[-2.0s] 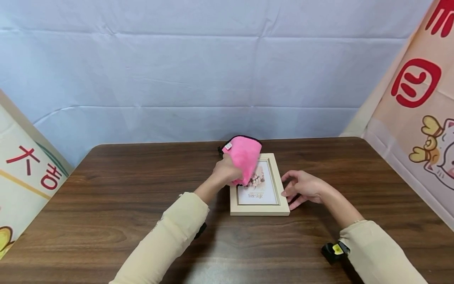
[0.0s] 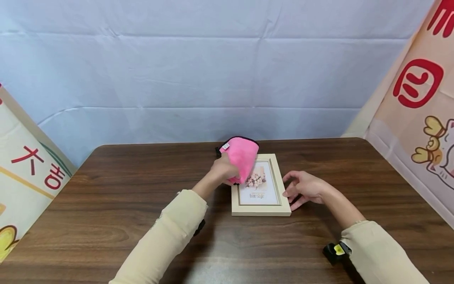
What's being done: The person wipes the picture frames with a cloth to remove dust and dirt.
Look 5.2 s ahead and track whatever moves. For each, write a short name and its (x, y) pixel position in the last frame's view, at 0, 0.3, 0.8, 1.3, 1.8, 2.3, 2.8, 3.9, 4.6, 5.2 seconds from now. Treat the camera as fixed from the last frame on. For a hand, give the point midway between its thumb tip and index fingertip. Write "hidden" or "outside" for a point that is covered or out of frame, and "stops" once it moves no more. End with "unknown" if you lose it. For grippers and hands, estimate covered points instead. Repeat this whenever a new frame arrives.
pink cloth with black trim: (240, 158) (251, 161) (266, 162) (251, 161) (245, 158) (260, 161) (253, 160) (241, 182) (265, 186) (255, 186)
left hand: (238, 166) (250, 169) (264, 173) (247, 169) (243, 167) (258, 171) (247, 168) (236, 196) (261, 202) (247, 203)

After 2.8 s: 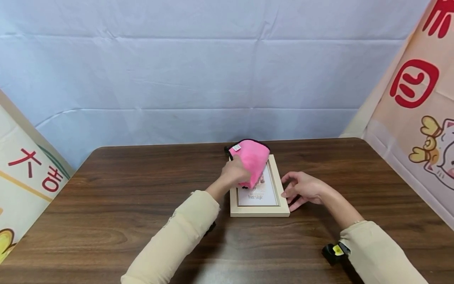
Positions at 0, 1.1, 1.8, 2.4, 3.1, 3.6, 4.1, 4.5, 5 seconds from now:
pink cloth with black trim: (252, 161) (239, 183) (263, 187) (253, 187) (229, 184) (227, 183) (225, 169) (223, 160) (224, 172)
left hand: (246, 168) (234, 197) (259, 203) (245, 204) (222, 202) (220, 201) (221, 182) (222, 173) (221, 185)

